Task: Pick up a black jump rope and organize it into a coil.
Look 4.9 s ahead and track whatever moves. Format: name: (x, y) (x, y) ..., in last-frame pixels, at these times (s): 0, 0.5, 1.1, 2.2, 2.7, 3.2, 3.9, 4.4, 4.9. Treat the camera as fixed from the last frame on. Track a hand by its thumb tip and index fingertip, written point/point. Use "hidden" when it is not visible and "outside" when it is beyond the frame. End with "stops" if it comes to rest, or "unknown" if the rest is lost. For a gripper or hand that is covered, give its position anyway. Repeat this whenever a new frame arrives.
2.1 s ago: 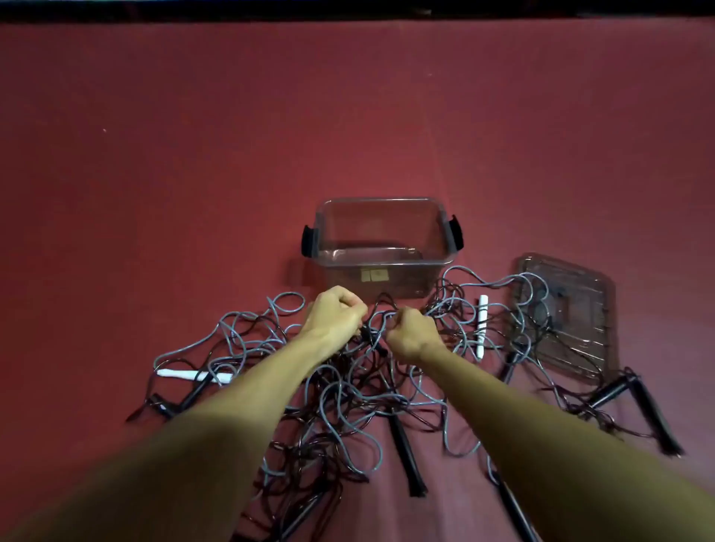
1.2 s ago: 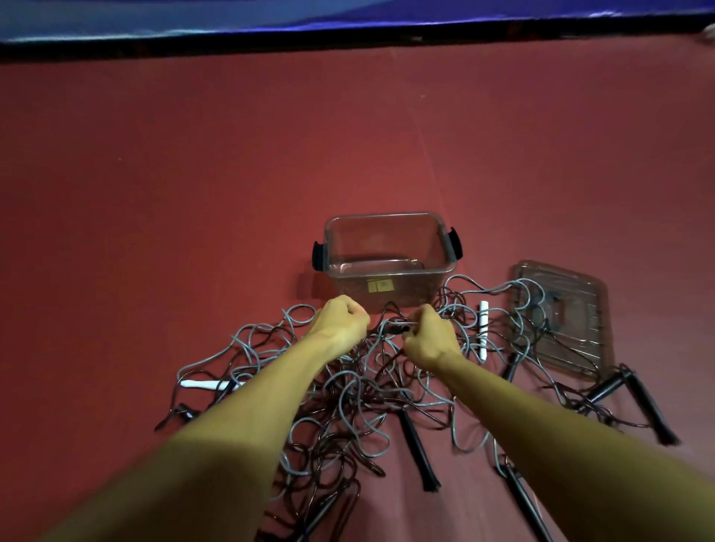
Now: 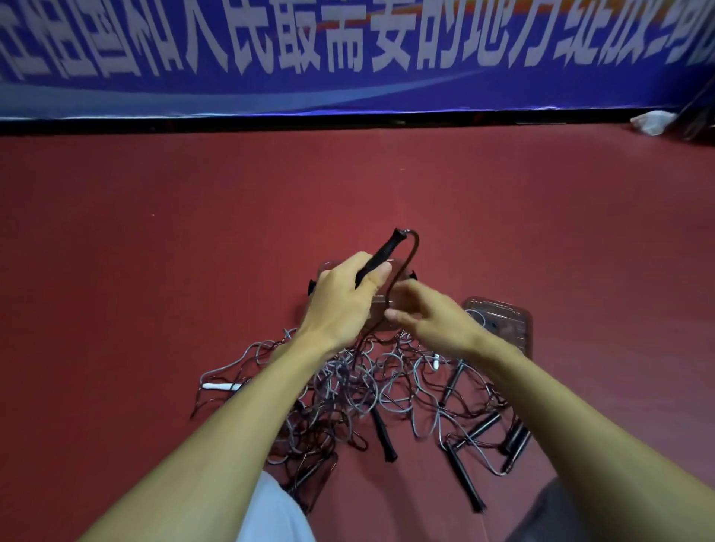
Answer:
black jump rope: (380, 259) (350, 251) (415, 265) (352, 270) (394, 270) (402, 274) (339, 266) (354, 279) (380, 295)
left hand: (384, 262)/(380, 283) (364, 254)/(348, 276) (414, 292)/(418, 305) (369, 278)/(382, 279) (370, 307)/(378, 305) (402, 291)/(410, 298) (348, 242)/(350, 245) (348, 262)/(359, 274) (368, 281)/(370, 305)
right hand: (383, 313)/(386, 294) (377, 290)/(380, 307) (475, 218)/(460, 224) (403, 264)/(401, 271) (444, 232)/(442, 242) (471, 221)/(465, 231) (362, 321)/(360, 323) (401, 258)/(403, 256) (431, 238)/(430, 237)

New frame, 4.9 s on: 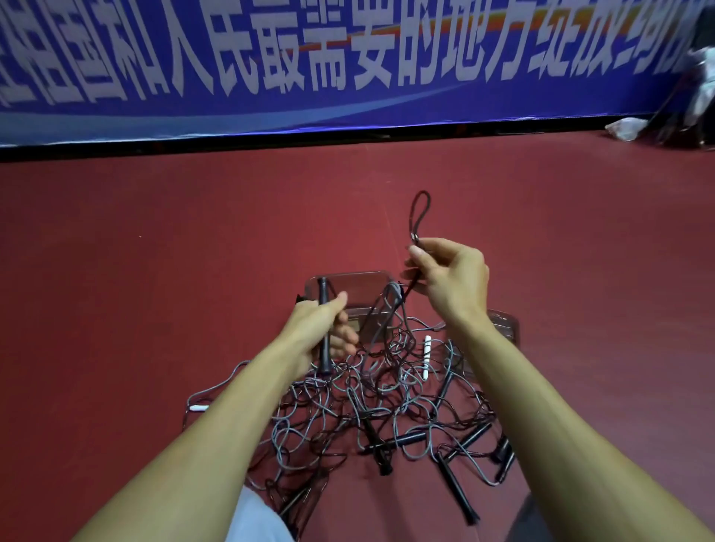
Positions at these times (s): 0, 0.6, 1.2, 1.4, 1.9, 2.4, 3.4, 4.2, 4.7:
black jump rope: (357, 307) (378, 285) (305, 280) (291, 284) (374, 285) (406, 285) (302, 294) (393, 295) (315, 289)
left hand: (346, 293)/(349, 318) (371, 304)/(380, 310) (312, 246)/(317, 249) (297, 249)/(305, 249) (380, 301)/(383, 301) (417, 299)/(416, 310) (280, 259)/(288, 258) (402, 308)/(402, 313) (328, 271)/(333, 278)
right hand: (405, 250)/(403, 248) (422, 225)/(423, 227) (365, 297)/(354, 301) (356, 289)/(351, 287) (420, 225)/(420, 224) (441, 228)/(442, 228) (369, 291)/(368, 295) (463, 223)/(451, 231) (363, 324)/(381, 337)

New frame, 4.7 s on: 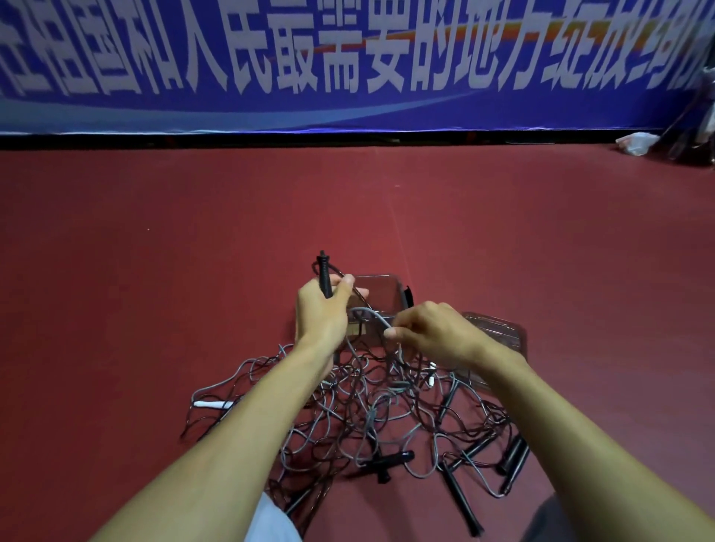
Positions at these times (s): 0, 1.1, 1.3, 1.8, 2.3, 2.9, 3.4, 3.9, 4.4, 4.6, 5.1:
black jump rope: (333, 293) (328, 290) (330, 294) (326, 297) (409, 295) (362, 302) (327, 298) (389, 287) (397, 300) (365, 306) (324, 303)
left hand: (347, 275)/(351, 283) (353, 270)/(346, 273) (355, 271)/(352, 273) (330, 259)/(325, 266) (412, 309)/(425, 315) (377, 268)/(377, 272) (319, 252)/(326, 257) (395, 300)/(405, 309) (410, 309)/(417, 306) (384, 283)/(383, 280) (313, 253)/(326, 262)
right hand: (380, 330)/(396, 344) (406, 361)/(415, 358) (375, 334)/(374, 314) (395, 299)/(393, 301) (457, 249)/(444, 246) (415, 288)/(402, 292) (375, 315)/(377, 312) (427, 252)/(426, 253) (465, 246)/(458, 258) (422, 276)/(417, 279) (376, 326)/(375, 332)

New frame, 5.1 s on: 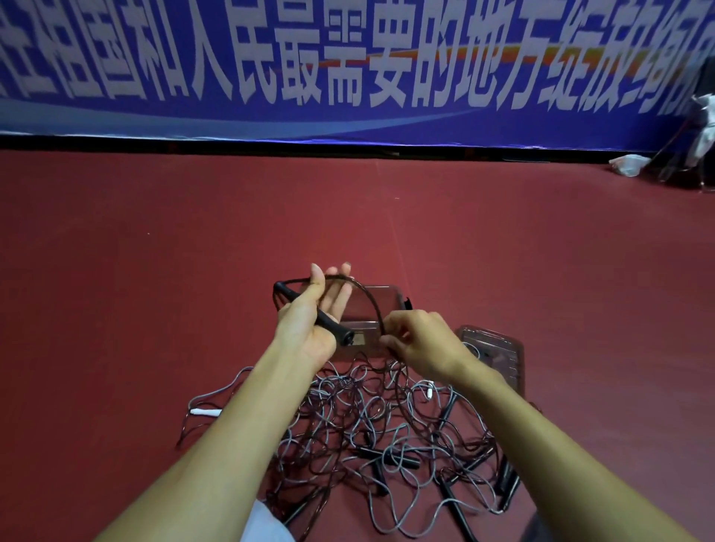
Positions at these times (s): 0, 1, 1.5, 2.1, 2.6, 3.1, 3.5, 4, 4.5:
black jump rope: (332, 313) (416, 313) (351, 306) (340, 310) (415, 318) (354, 316) (338, 310) (341, 308) (399, 308)
left hand: (322, 264)/(335, 273) (427, 329)/(431, 332) (355, 266)/(357, 273) (323, 267)/(339, 275) (426, 338)/(437, 331) (368, 283)/(370, 282) (344, 267)/(345, 266) (332, 277)/(332, 274) (404, 315)/(413, 311)
right hand: (381, 338)/(380, 343) (468, 268)/(464, 270) (396, 308)/(388, 316) (387, 296)/(393, 296) (449, 260)/(456, 265) (413, 317)/(400, 302) (354, 342)/(369, 327) (384, 306)/(389, 295) (435, 268)/(430, 268)

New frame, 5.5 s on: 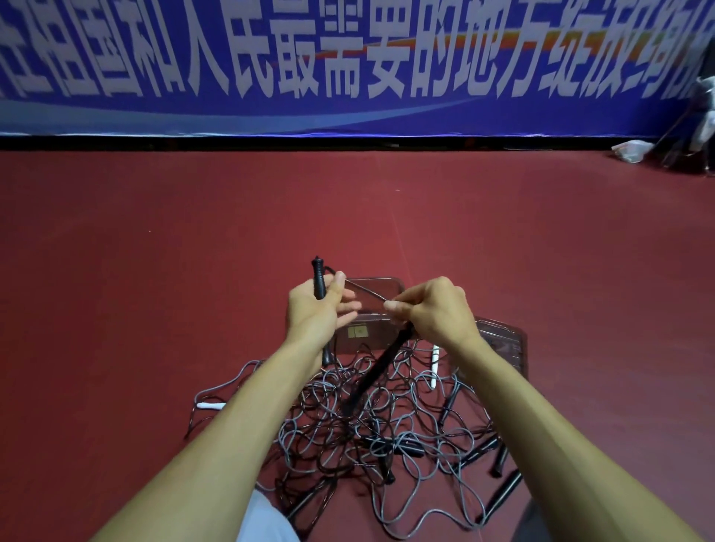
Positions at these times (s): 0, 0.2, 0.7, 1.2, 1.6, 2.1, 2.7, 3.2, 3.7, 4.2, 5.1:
black jump rope: (352, 318) (380, 311) (400, 316) (389, 312) (409, 301) (389, 267) (322, 273) (358, 285) (423, 330) (393, 294) (403, 345)
left hand: (339, 275)/(346, 280) (386, 300)/(382, 318) (406, 328)/(391, 328) (381, 321)/(376, 317) (402, 324)/(403, 319) (390, 281)/(383, 301) (323, 254)/(333, 263) (350, 291)/(348, 297) (426, 313)/(412, 346) (364, 291)/(379, 292) (418, 379)/(380, 343)
right hand: (380, 301)/(387, 310) (389, 294)/(400, 299) (414, 282)/(427, 279) (386, 278)/(413, 321) (426, 263)/(435, 283) (414, 279)/(429, 310) (377, 327)/(396, 351) (410, 322)/(433, 332) (418, 307)/(435, 295) (415, 296)/(405, 305) (407, 312)/(423, 303)

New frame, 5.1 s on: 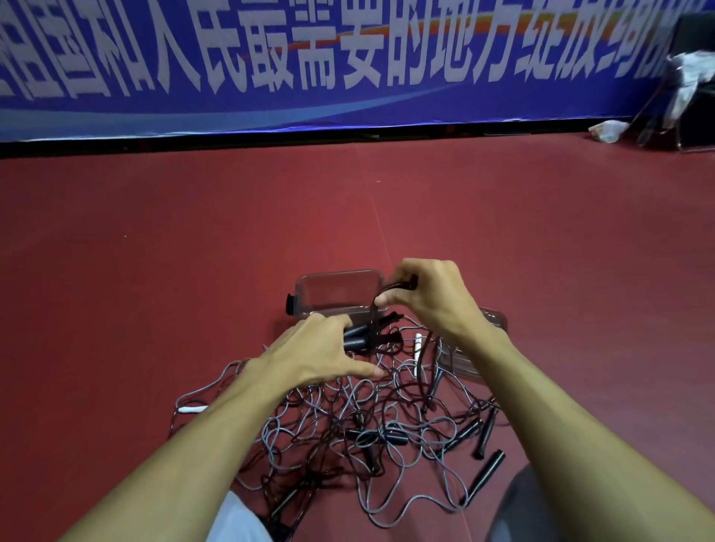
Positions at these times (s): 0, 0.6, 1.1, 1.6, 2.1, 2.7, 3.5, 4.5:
black jump rope: (369, 335) (357, 272) (319, 289) (367, 348) (378, 290) (332, 302) (376, 330) (331, 312)
left hand: (384, 368)/(348, 334) (350, 299)/(354, 274) (310, 311)/(305, 297) (349, 369)/(334, 361) (376, 311)/(365, 327) (326, 306)/(328, 301) (365, 353)/(357, 356) (322, 332)/(309, 313)
right hand: (370, 301)/(387, 292) (372, 278)/(374, 300) (377, 338)/(386, 346) (366, 296)/(386, 287) (393, 287)/(388, 291) (363, 329)/(367, 338) (371, 299)/(387, 303) (374, 341)/(375, 339)

